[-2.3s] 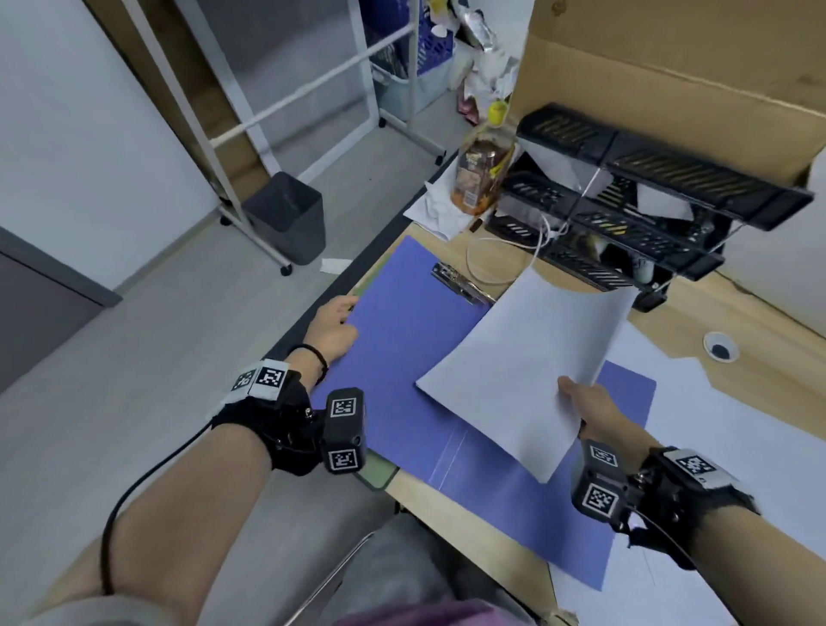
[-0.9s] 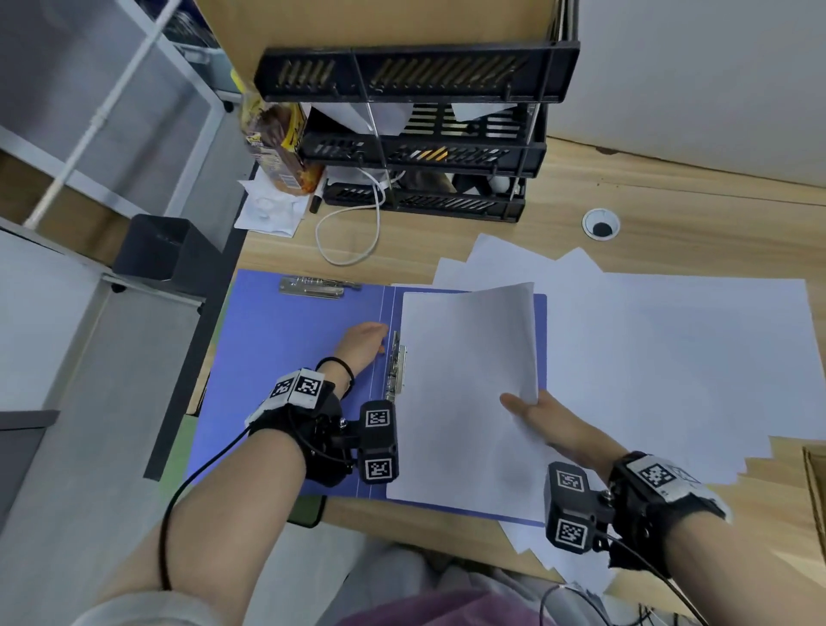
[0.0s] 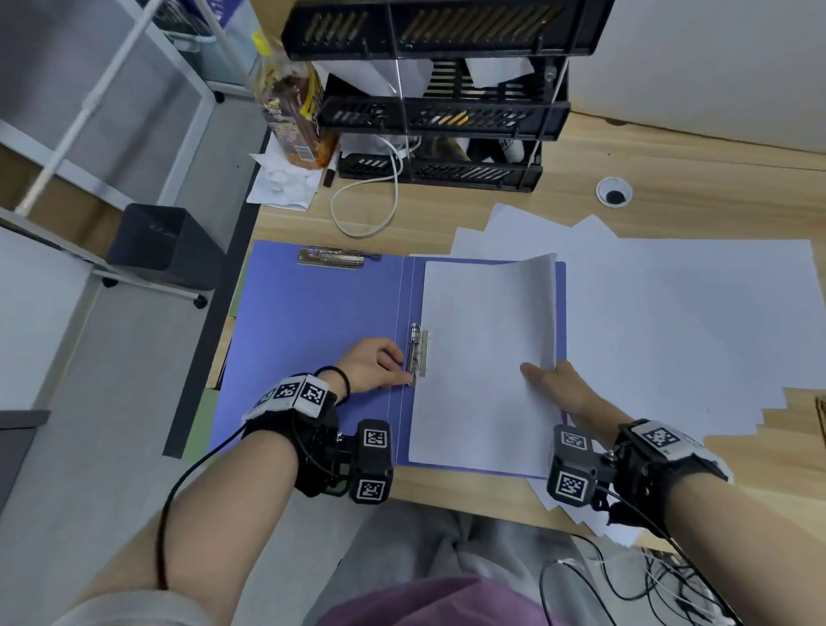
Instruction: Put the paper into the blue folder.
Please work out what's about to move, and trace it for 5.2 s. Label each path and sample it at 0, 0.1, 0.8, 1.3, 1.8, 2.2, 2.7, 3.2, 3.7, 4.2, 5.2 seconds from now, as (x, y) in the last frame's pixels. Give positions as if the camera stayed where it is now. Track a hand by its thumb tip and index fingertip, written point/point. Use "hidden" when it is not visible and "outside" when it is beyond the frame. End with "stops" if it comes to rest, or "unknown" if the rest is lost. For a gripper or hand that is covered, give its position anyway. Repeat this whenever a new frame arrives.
thick stack of white paper: (678, 329) (678, 329) (678, 329) (678, 329) (677, 309) (649, 305) (643, 317) (705, 277) outside outside (647, 338)
left hand: (412, 379)/(402, 365) (415, 381)/(404, 365) (414, 318)/(416, 314) (552, 298)/(549, 284) (552, 292)/(558, 292) (532, 289)/(541, 287) (522, 296)/(533, 294) (577, 292)/(573, 296) (645, 279)/(646, 301) (659, 297)/(670, 315) (555, 293)/(549, 283)
right hand: (525, 368)/(518, 376) (524, 370)/(519, 374) (570, 352)/(554, 345) (676, 339)/(673, 327) (627, 289)/(641, 277) (587, 281)/(597, 277) (595, 293)/(598, 292) (703, 267)/(694, 267) outside outside (731, 340)/(715, 357)

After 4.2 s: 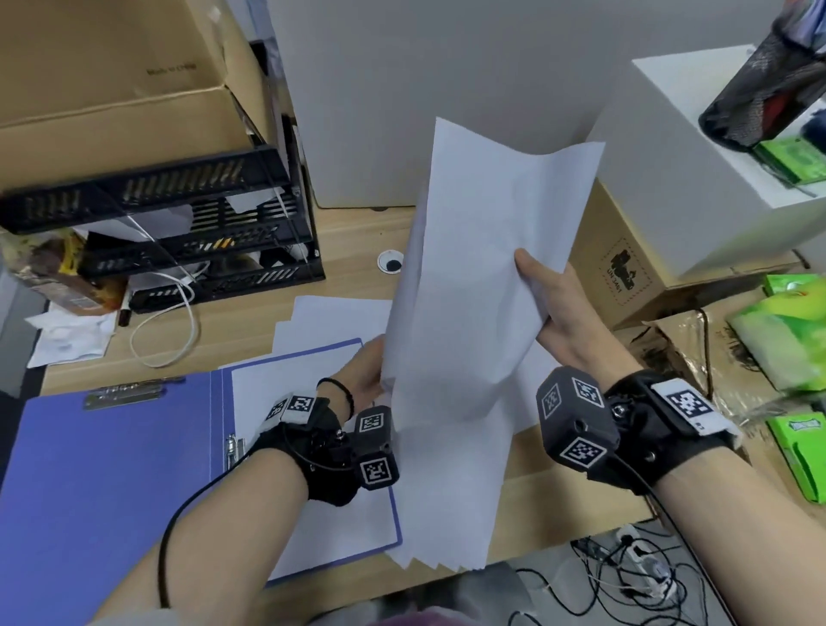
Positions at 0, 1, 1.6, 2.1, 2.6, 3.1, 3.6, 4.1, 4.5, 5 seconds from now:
thick stack of white paper: (475, 278) (420, 380) (354, 417) (385, 372) (388, 351) (381, 349) (367, 349) (422, 351) (428, 330) (391, 424)
left hand: (412, 344)/(420, 355) (352, 361)/(350, 354) (298, 444)/(309, 428) (334, 375)/(337, 360) (340, 356)/(341, 344) (334, 357)/(337, 346) (316, 373)/(321, 360) (333, 403)/(341, 392) (330, 417)/(336, 397) (310, 389)/(309, 385)
right hand: (511, 255)/(508, 242) (488, 356)/(492, 370) (418, 406)/(420, 397) (460, 363)/(451, 350) (460, 342)/(454, 287) (460, 333)/(458, 294) (465, 296)/(453, 294) (519, 222)/(515, 207) (539, 276)/(550, 251) (476, 418)/(481, 412)

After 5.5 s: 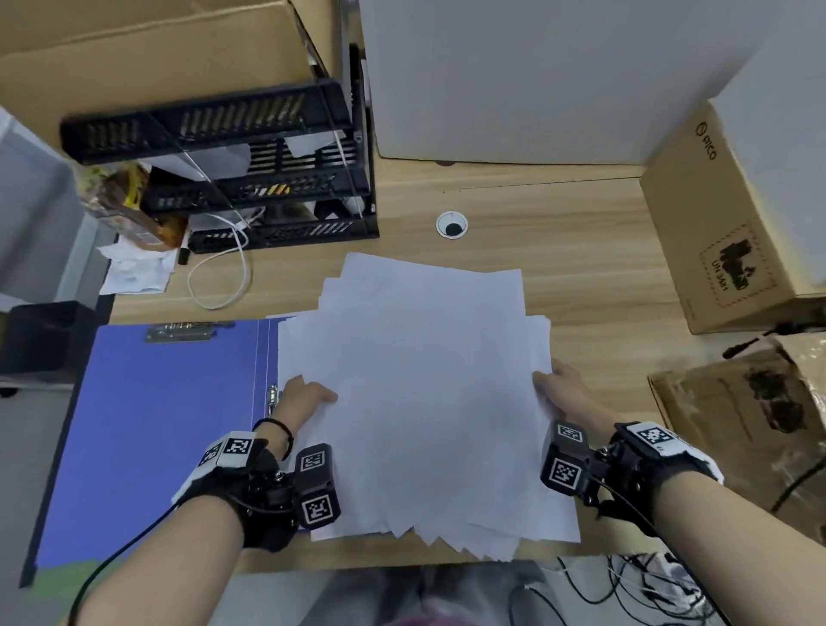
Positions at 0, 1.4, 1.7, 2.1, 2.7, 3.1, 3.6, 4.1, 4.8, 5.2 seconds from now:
thick stack of white paper: (429, 403) (389, 278) (394, 308) (400, 315) (379, 331) (370, 306) (376, 308) (379, 318) (431, 418) (414, 377)
left hand: (334, 394)/(320, 381) (331, 280)/(320, 246) (341, 310)/(331, 279) (325, 332)/(336, 302) (307, 329)/(302, 293) (287, 304)/(283, 271) (295, 334)/(300, 311) (303, 328)/(309, 298) (390, 304)/(389, 275) (333, 295)/(333, 283)
right hand: (533, 380)/(525, 368) (468, 307)/(460, 265) (469, 328)/(464, 280) (460, 326)/(465, 305) (442, 308)/(446, 282) (440, 269)/(432, 239) (465, 319)/(438, 279) (463, 291)/(445, 304) (461, 335)/(453, 350) (503, 354)/(496, 351)

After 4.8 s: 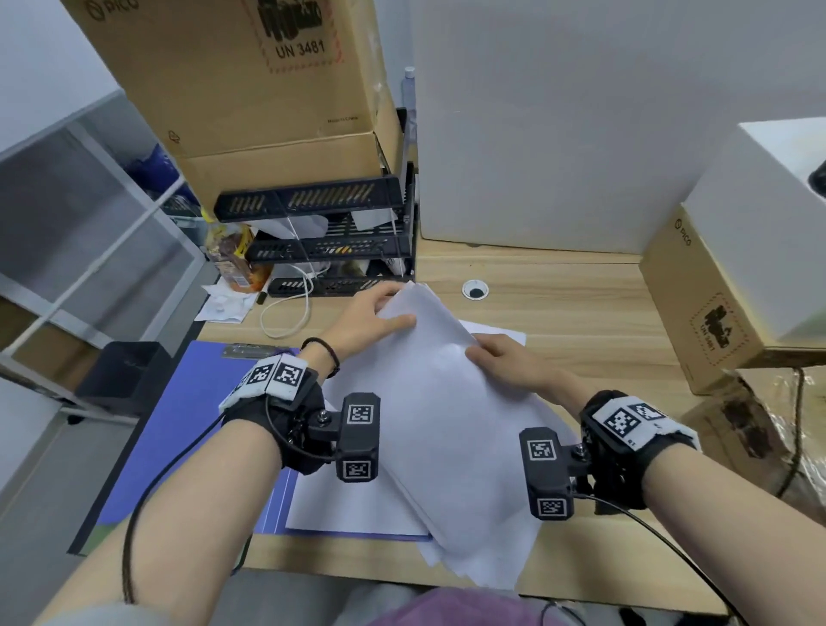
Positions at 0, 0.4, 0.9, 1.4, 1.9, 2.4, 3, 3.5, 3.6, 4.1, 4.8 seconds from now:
thick stack of white paper: (439, 413) (429, 381) (430, 314) (427, 359) (429, 370) (433, 361) (419, 314) (385, 298) (384, 314) (345, 329) (221, 443)
left hand: (414, 314)/(416, 296) (374, 309)/(375, 303) (356, 299)/(355, 287) (353, 382)/(356, 367) (348, 380)/(359, 359) (356, 378)/(361, 366) (381, 351)/(387, 345) (340, 333)/(341, 315) (336, 338)/(332, 313) (294, 333)/(308, 313) (174, 432)/(189, 422)
right hand: (467, 347)/(462, 363) (501, 366)/(497, 368) (508, 323)/(492, 315) (502, 374)/(496, 355) (504, 372)/(495, 352) (505, 362)/(496, 362) (477, 353)/(470, 344) (429, 309)/(419, 303) (426, 323)/(420, 314) (399, 316)/(390, 326) (281, 406)/(277, 419)

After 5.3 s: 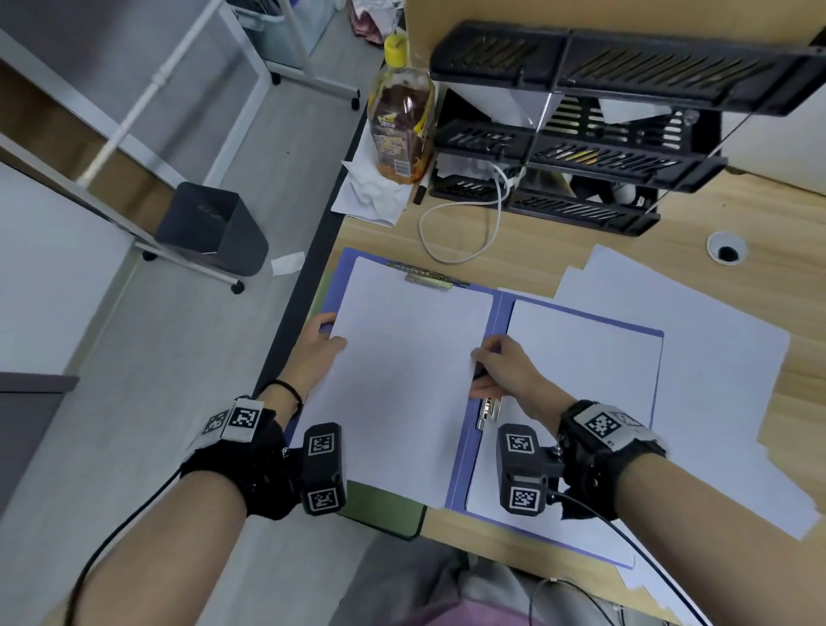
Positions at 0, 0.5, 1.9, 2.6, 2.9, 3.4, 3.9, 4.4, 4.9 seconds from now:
blue folder: (478, 403) (478, 403) (478, 403) (478, 403) (478, 403) (478, 403) (478, 403) (498, 428) (575, 418)
thick stack of white paper: (398, 377) (403, 375) (398, 380) (398, 380) (398, 380) (398, 380) (398, 380) (455, 418) hidden
left hand: (342, 343)/(341, 320) (349, 327)/(354, 313) (468, 260)/(461, 271) (390, 254)/(390, 263) (390, 259)/(387, 261) (319, 295)/(331, 285) (318, 338)/(313, 321) (449, 349)/(461, 332) (633, 444)/(629, 423)
right hand: (475, 352)/(477, 353) (495, 344)/(485, 334) (512, 310)/(500, 335) (509, 311)/(498, 336) (509, 310)/(499, 335) (509, 315)/(500, 338) (504, 369)/(502, 375) (504, 372)/(498, 385) (697, 455)/(677, 459)

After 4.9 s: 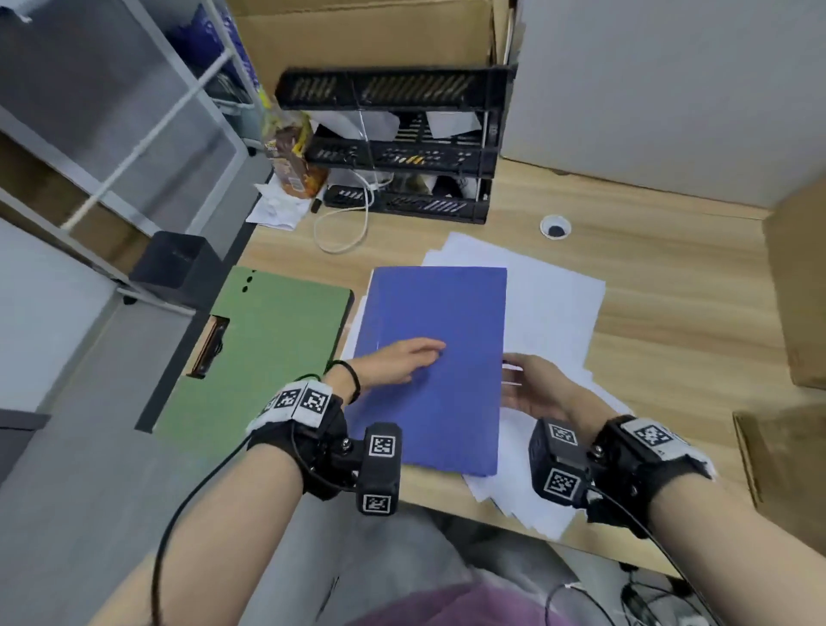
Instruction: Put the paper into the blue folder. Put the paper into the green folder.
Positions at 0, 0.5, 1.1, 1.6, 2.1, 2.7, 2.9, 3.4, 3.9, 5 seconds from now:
blue folder: (432, 365) (425, 366) (445, 338) (593, 316) (646, 275) (700, 283) stops
fanned bunch of white sheets: (536, 342) (536, 342) (536, 342) (536, 342) (536, 342) (536, 342) (536, 342) (536, 342) (430, 361) (469, 350)
left hand: (435, 353)/(445, 346) (373, 387)/(351, 372) (388, 344)/(384, 314) (543, 301)/(536, 281) (601, 276)/(575, 261) (641, 319)/(632, 278) (610, 308)/(620, 287) (387, 330)/(388, 310) (365, 368)/(374, 350) (398, 360)/(392, 341)
right hand: (497, 365)/(479, 367) (505, 396)/(498, 399) (494, 388)/(498, 386) (649, 390)/(646, 390) (695, 350)/(685, 338) (694, 365)/(682, 362) (673, 365)/(661, 364) (535, 356)/(539, 349) (459, 378)/(469, 376) (500, 359)/(513, 358)

